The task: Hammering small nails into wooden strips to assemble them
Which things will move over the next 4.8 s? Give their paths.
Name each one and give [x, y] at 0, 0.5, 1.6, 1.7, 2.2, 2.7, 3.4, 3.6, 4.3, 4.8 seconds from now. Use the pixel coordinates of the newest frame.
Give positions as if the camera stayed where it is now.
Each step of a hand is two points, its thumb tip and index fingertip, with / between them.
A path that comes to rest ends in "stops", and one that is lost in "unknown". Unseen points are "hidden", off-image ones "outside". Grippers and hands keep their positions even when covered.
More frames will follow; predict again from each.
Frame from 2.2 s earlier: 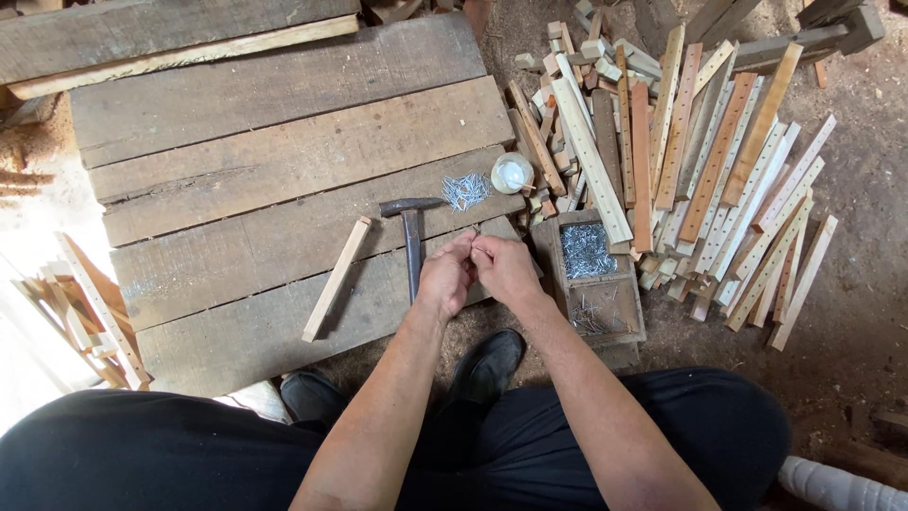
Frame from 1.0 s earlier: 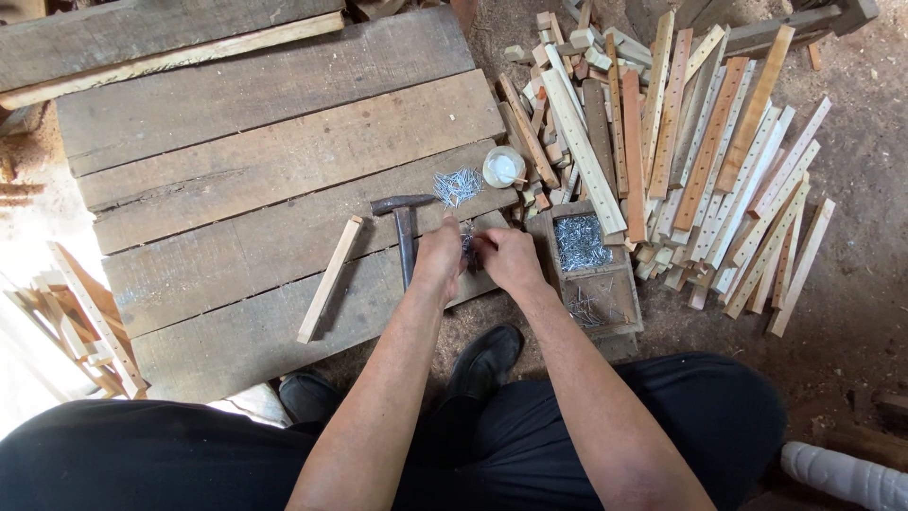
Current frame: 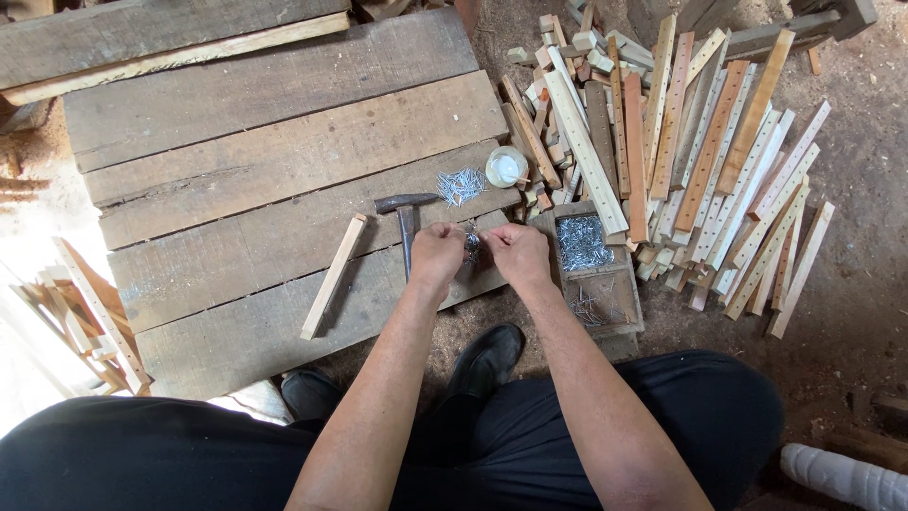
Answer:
hammer: [409, 234] [409, 234] [407, 239] [414, 234] [398, 218] [377, 242] [375, 242] [369, 239] [372, 238] [378, 239]
left hand: [462, 234]/[469, 234] [473, 245]/[475, 243] [342, 237]/[343, 234] [346, 236]/[345, 232] [350, 242]/[350, 235] [351, 238]/[351, 233] [352, 239]/[350, 225] [352, 237]/[345, 216] [345, 242]/[342, 219] [352, 241]/[348, 227]
right hand: [482, 235]/[484, 234] [485, 223]/[485, 224] [401, 254]/[420, 249] [405, 248]/[411, 256] [398, 249]/[403, 229] [395, 266]/[384, 234] [390, 269]/[381, 235] [384, 266]/[374, 231] [389, 266]/[377, 234] [390, 268]/[383, 229]

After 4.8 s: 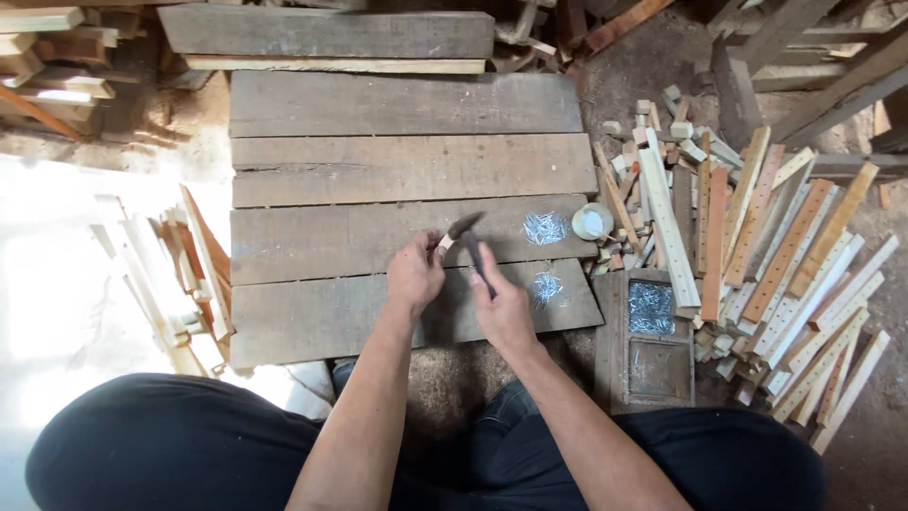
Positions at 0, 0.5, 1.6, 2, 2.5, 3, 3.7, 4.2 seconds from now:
hammer: [475, 255] [487, 267] stops
short pale wooden strip: [420, 275] [424, 262] [398, 284] stops
left hand: [440, 251]/[438, 238] [415, 232]/[403, 213] [436, 265]/[420, 248] [536, 301]/[533, 288] [533, 298]/[533, 287] [533, 292]/[536, 281] [487, 269]/[490, 271] [425, 244]/[428, 247]
right hand: [479, 283]/[482, 247] [478, 282]/[483, 275] [513, 273]/[512, 268] [550, 294]/[558, 286] [560, 287]/[560, 283] [568, 279]/[567, 280] [493, 272]/[495, 252] [472, 283]/[495, 280]

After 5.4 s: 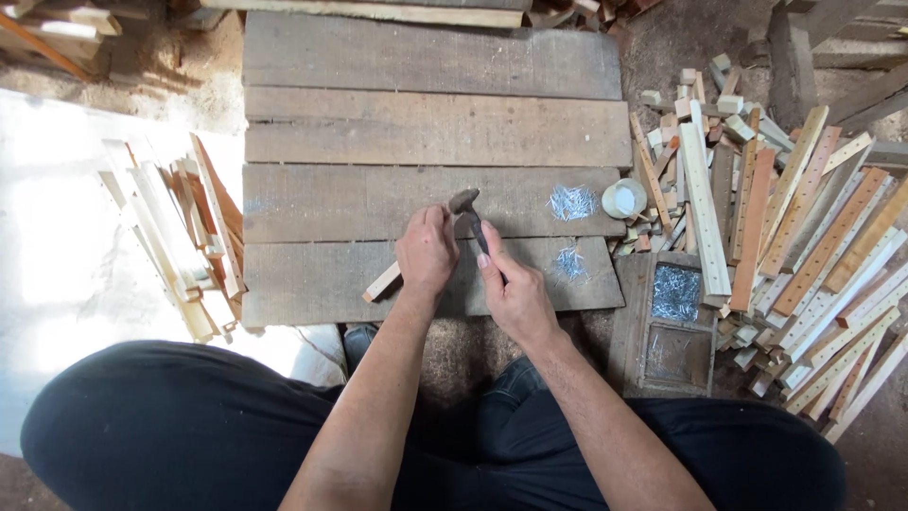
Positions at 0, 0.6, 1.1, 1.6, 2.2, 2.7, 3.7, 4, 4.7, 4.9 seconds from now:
hammer: [478, 233] [480, 235] [486, 232] [477, 229] [503, 227] [482, 228] [509, 240] stops
short pale wooden strip: [407, 258] [407, 260] [410, 256] [412, 253] [415, 250] [414, 251] [431, 248] stops
left hand: [446, 220]/[444, 221] [450, 220]/[450, 220] [447, 224]/[446, 217] [445, 237]/[447, 223] [445, 231]/[449, 223] [446, 228]/[447, 226] [539, 249]/[540, 235] [536, 249]/[537, 238] [503, 229]/[505, 231] [491, 233]/[490, 238]
right hand: [485, 256]/[482, 221] [489, 260]/[487, 227] [493, 261]/[493, 227] [481, 255]/[485, 222] [495, 242]/[492, 241] [476, 247]/[484, 256] [571, 218]/[574, 218] [586, 216]/[582, 216] [511, 232]/[507, 217] [496, 243]/[499, 221]

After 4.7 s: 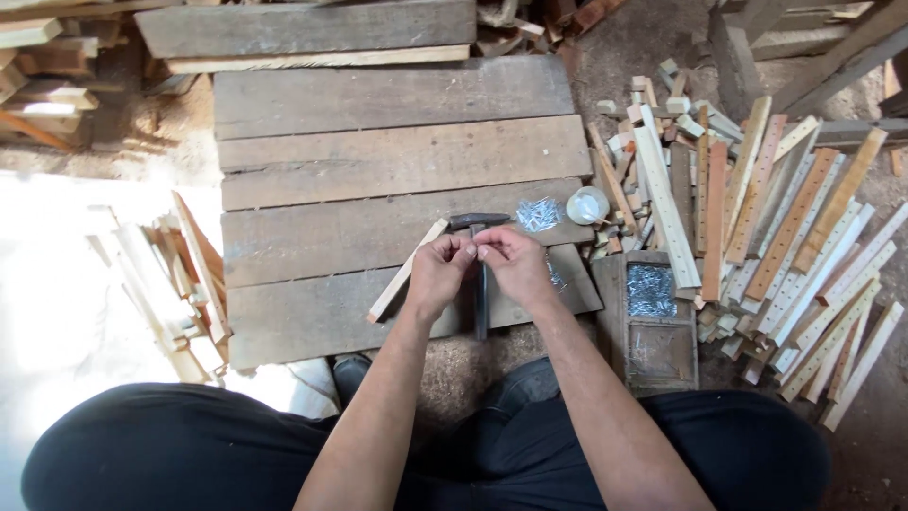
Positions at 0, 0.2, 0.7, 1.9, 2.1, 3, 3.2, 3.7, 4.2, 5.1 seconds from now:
hammer: [480, 263] [480, 263] [480, 252] [463, 245] [454, 251] [450, 247] [465, 254] [451, 245] [453, 242] [497, 264]
short pale wooden strip: [406, 270] [406, 270] [408, 267] [406, 271] [403, 278] [404, 273] [404, 270] [405, 274] [405, 272] [463, 293]
left hand: [474, 245]/[476, 247] [462, 250]/[461, 255] [428, 232]/[430, 230] [430, 237]/[434, 235] [431, 239]/[430, 235] [429, 244]/[429, 252] [426, 245]/[428, 250] [428, 247]/[429, 248] [427, 247]/[428, 245] [479, 262]/[490, 266]
right hand: [480, 247]/[474, 233] [467, 259]/[468, 238] [468, 278]/[487, 275] [473, 277]/[474, 247] [462, 275]/[460, 243] [447, 272]/[446, 248] [462, 273]/[465, 274] [448, 267]/[456, 273] [453, 259]/[459, 267] [499, 245]/[501, 231]

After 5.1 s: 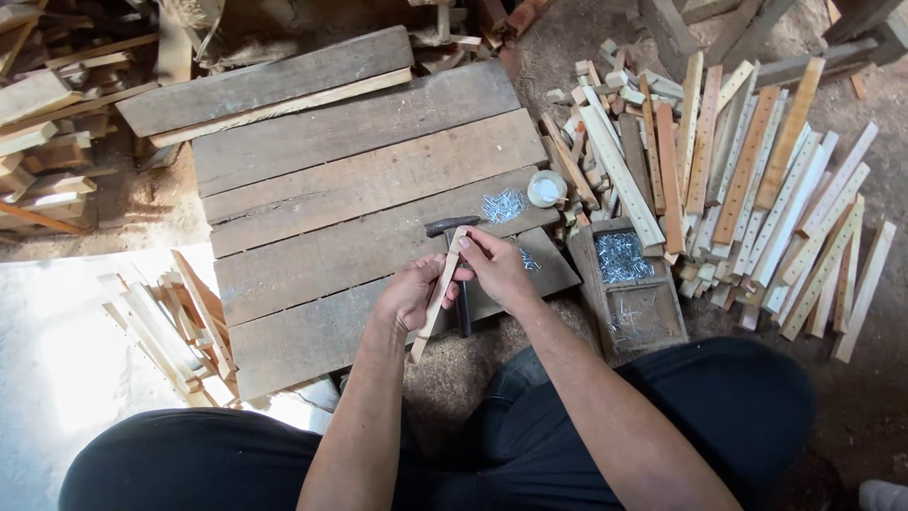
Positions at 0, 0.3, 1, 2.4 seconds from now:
short pale wooden strip: [440, 291] [448, 295] [475, 289] [483, 276]
thin glue applicator stick: [560, 200] [560, 200] [560, 197] [523, 213]
left hand: [448, 259]/[460, 261] [453, 259]/[464, 258] [481, 259]/[487, 258] [490, 244]/[493, 243]
right hand: [461, 239]/[462, 226] [475, 238]/[470, 224] [565, 201]/[562, 189] [540, 222]/[536, 217]

